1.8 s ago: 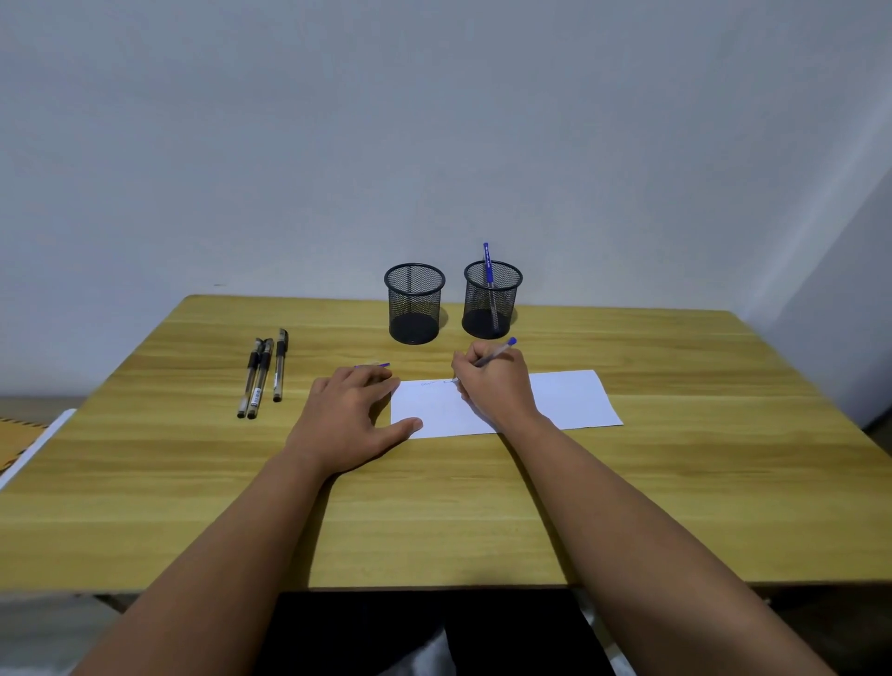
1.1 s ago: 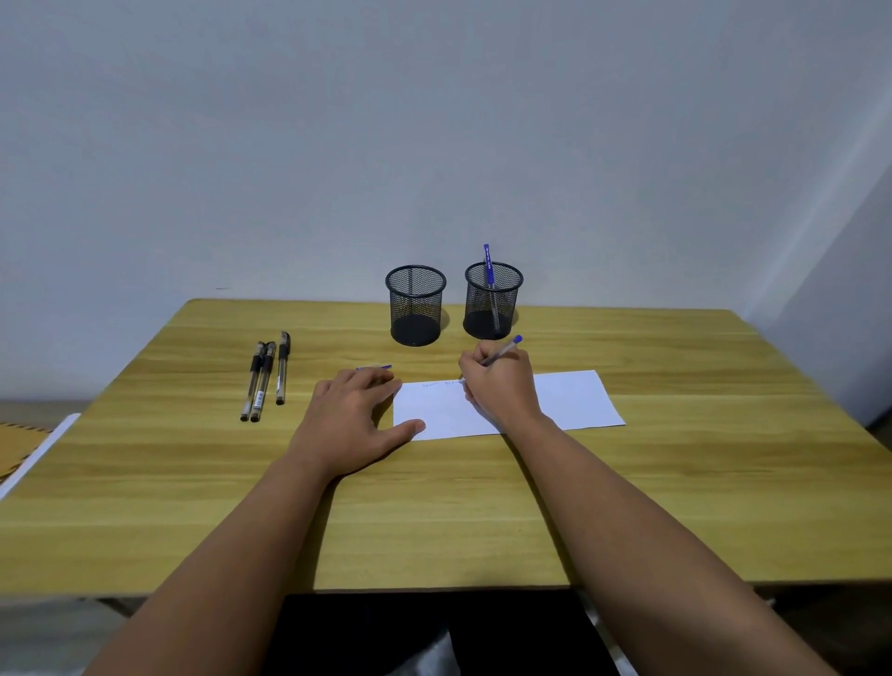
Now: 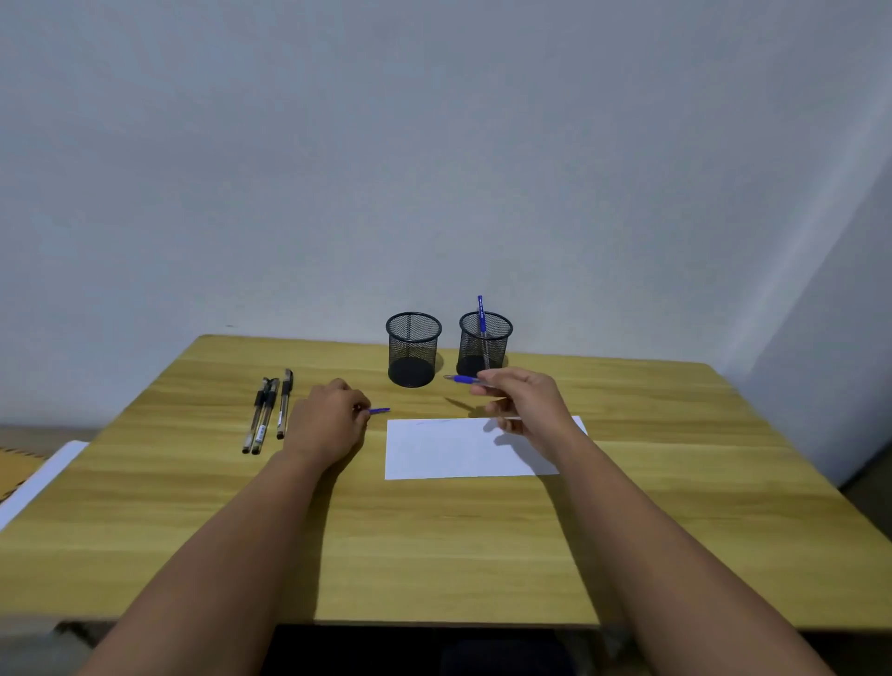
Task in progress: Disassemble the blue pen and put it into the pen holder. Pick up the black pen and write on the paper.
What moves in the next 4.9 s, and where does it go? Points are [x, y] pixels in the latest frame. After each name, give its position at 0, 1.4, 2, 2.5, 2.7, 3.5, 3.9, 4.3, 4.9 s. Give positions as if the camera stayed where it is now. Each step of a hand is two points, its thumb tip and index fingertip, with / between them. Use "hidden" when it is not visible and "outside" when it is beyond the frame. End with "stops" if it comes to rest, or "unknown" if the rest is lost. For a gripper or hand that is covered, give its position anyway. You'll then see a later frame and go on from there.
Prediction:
blue pen: [485, 383] [496, 378] [514, 284] [482, 332] stops
blue pen cap: [375, 411] [466, 363] [523, 250] [480, 305] stops
black pen: [284, 403] [284, 403] [284, 403] [284, 403] [284, 403] [284, 403] [308, 395] [355, 351] [482, 351]
clear pen cap with black clip: [288, 376] [288, 376] [288, 376] [288, 376] [288, 376] [288, 376] [299, 370] [322, 360] hidden
left hand: [368, 408]/[366, 402] [456, 356]/[458, 362] [509, 345]/[470, 308] [501, 345]/[467, 330] [494, 332]/[457, 313] [261, 394]/[254, 389] [256, 390]/[253, 382] [324, 368]/[331, 350] [450, 365]/[437, 382]
right hand: [486, 377]/[479, 379] [493, 384]/[492, 381] [512, 287]/[516, 282] [494, 315]/[496, 310] [503, 299]/[498, 299] [294, 391]/[304, 398] [302, 387]/[317, 384] [358, 349]/[363, 354] [485, 344]/[476, 347]

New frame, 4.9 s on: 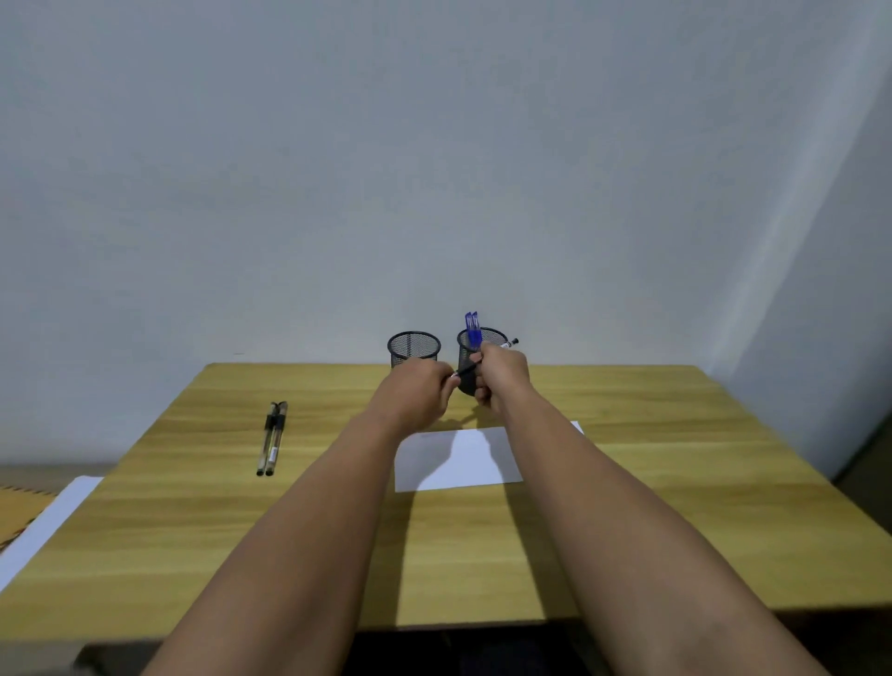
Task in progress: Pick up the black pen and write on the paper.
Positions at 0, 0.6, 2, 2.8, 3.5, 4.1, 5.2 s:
black pen: [481, 364] [486, 361] [498, 405] [489, 418] [492, 417] [494, 415] [537, 392]
left hand: [451, 378]/[440, 395] [464, 374]/[457, 398] [414, 459]/[404, 421] stops
right hand: [483, 357]/[474, 361] [487, 362]/[483, 361] [467, 393]/[475, 421] [455, 417]/[468, 437] [465, 413]/[478, 436] [473, 412]/[486, 434] [498, 373]/[506, 391]

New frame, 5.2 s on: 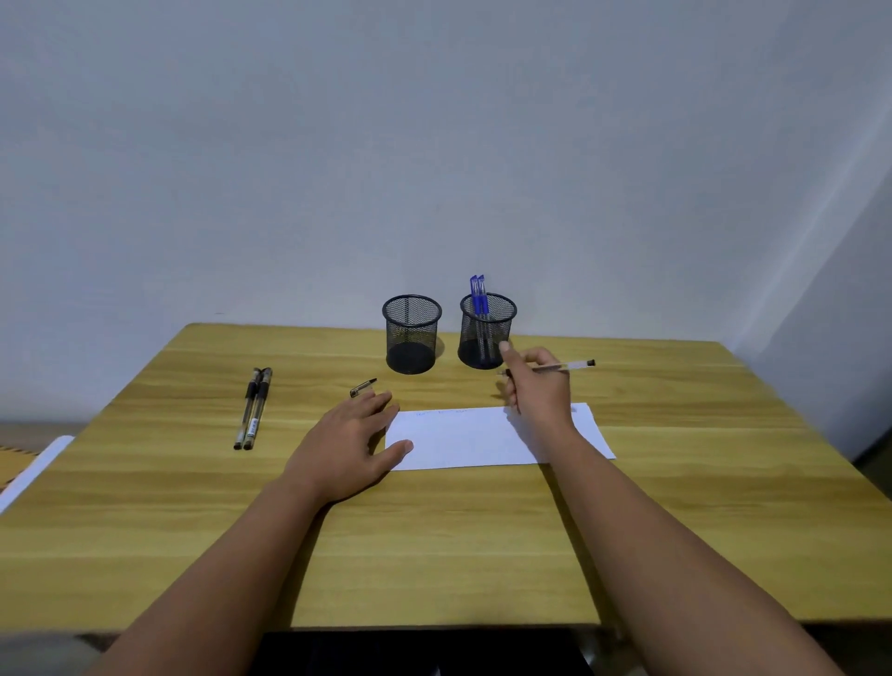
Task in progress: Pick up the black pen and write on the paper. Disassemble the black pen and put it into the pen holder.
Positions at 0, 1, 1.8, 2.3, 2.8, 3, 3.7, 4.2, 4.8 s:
black pen: [548, 368] [458, 369] [444, 380] [447, 324] [428, 262] [417, 290] [410, 322] stops
black pen: [258, 408] [258, 408] [258, 408] [258, 408] [258, 408] [258, 408] [258, 408] [258, 408] [288, 396]
clear pen cap with black clip: [362, 387] [369, 381] [404, 376] [417, 313] [437, 225] [422, 256] [416, 274] [412, 286] [412, 286]
left hand: [407, 442]/[397, 400] [371, 391]/[371, 385] [399, 378]/[404, 380] [408, 309]/[414, 310] [415, 325]/[372, 284] [422, 342]/[392, 306] [360, 327]/[344, 307] [226, 382]/[226, 375] [218, 395]/[222, 390]
right hand: [504, 345]/[512, 365] [463, 376]/[462, 370] [447, 386]/[449, 384] [453, 334]/[452, 326] [426, 271]/[432, 270] [415, 300]/[421, 299] [396, 281]/[397, 281] [268, 394]/[285, 397] [270, 381]/[288, 381]

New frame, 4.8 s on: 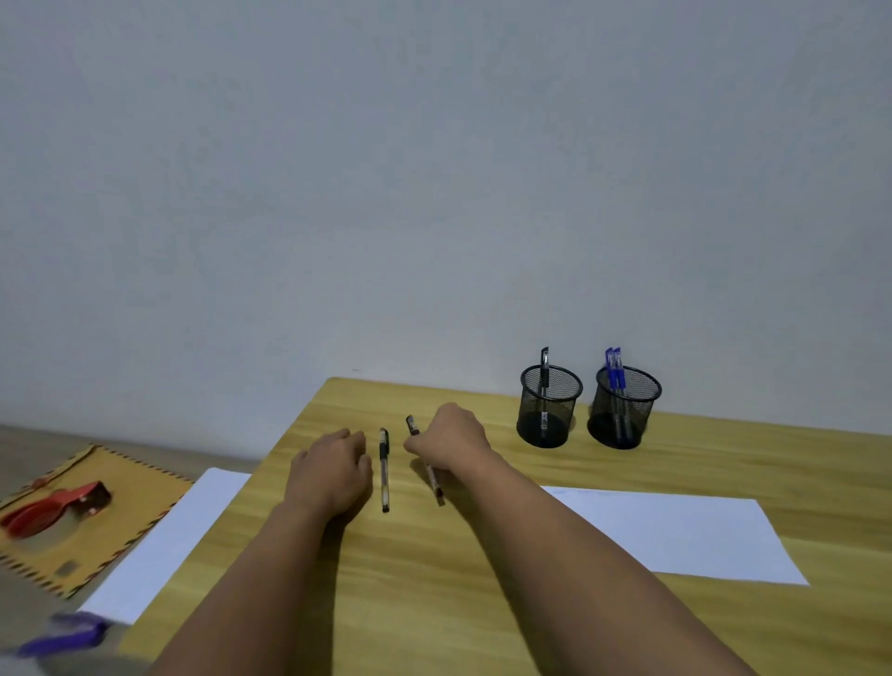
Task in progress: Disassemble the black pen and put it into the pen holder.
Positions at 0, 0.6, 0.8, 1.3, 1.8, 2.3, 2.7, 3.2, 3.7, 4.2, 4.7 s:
black pen: [426, 461] [571, 364] [630, 371] [733, 353] [680, 424] [684, 457] [692, 480] [678, 482] stops
clear pen cap with black clip: [411, 424] [522, 387] [585, 391] [516, 441] [491, 454] stops
left hand: [364, 453]/[363, 447] [543, 391]/[539, 392] [603, 404]/[590, 429] [518, 447]/[514, 452] [486, 456]/[488, 439] [559, 511]/[540, 469] [547, 516]/[538, 480] [550, 520]/[537, 478] [560, 532]/[538, 476] stops
right hand: [412, 445]/[430, 446] [567, 362]/[565, 369] [618, 360]/[608, 375] [713, 347]/[708, 363] [639, 407]/[654, 424] [646, 443]/[649, 460] [635, 456]/[648, 490] [630, 469]/[651, 498] [634, 472]/[653, 502] [643, 475]/[660, 503] [647, 473]/[669, 502]

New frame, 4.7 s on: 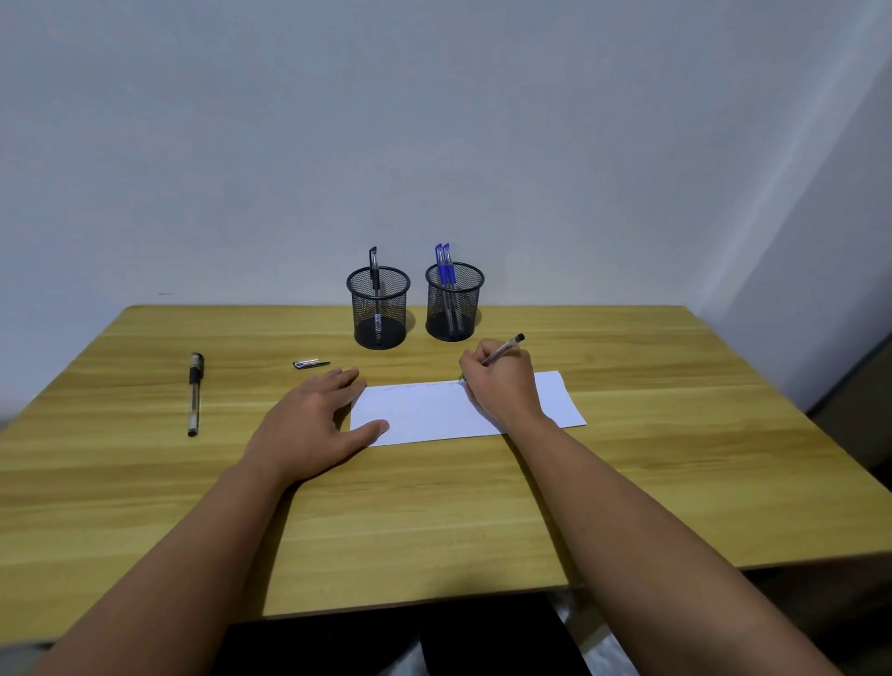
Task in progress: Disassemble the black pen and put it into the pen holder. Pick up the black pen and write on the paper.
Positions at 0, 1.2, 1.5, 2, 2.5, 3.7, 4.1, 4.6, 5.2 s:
black pen: [492, 357] [529, 334] [513, 306] [457, 326] [416, 341] [406, 249] [386, 246] [382, 280] [378, 278]
clear pen cap with black clip: [311, 364] [311, 364] [312, 364] [314, 365] [344, 332] [381, 214] [393, 216] [382, 253] [383, 255]
left hand: [381, 420]/[365, 374] [382, 421]/[365, 372] [347, 377]/[339, 348] [309, 362]/[308, 360] [332, 333]/[345, 333] [366, 249]/[350, 242] [397, 318]/[361, 290] [383, 317]/[346, 290] [180, 363]/[188, 346]
right hand: [469, 358]/[486, 379] [488, 313]/[505, 341] [520, 290]/[496, 299] [454, 332]/[459, 325] [419, 349]/[419, 343] [404, 260]/[402, 255] [386, 259]/[391, 258] [385, 250]/[393, 234] [196, 369]/[221, 368]

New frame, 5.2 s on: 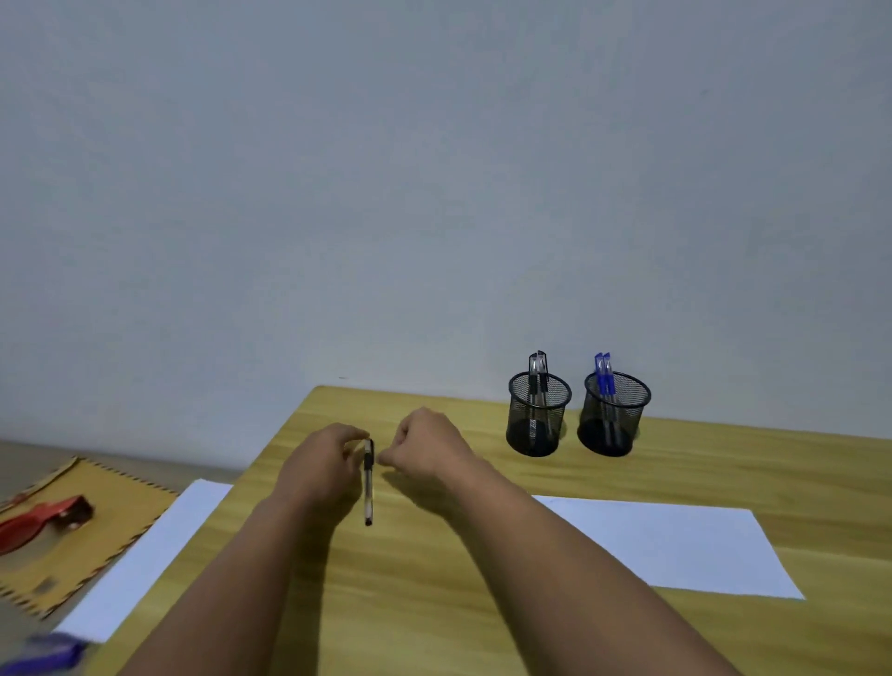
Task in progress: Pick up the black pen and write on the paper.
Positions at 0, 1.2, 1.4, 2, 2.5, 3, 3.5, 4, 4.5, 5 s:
black pen: [369, 482] [541, 356] [567, 346] [587, 369] [624, 391] [738, 409] [733, 452] [709, 502] [700, 502] [693, 501]
clear pen cap with black clip: [369, 447] [493, 383] [524, 384] hidden hidden hidden hidden [441, 478] stops
left hand: [361, 449]/[367, 433] [496, 390]/[500, 396] [526, 388]/[530, 407] [565, 392]/[570, 426] [609, 426]/[606, 460] [439, 465]/[438, 464] [521, 488]/[515, 463] [543, 545]/[520, 482] stops
right hand: [377, 460]/[396, 461] [525, 360]/[514, 373] [546, 345]/[539, 370] [572, 360]/[572, 386] [618, 374]/[606, 399] [739, 385]/[720, 410] [706, 421]/[713, 445] [652, 471]/[662, 507] [649, 483]/[670, 518] [652, 487]/[671, 522]

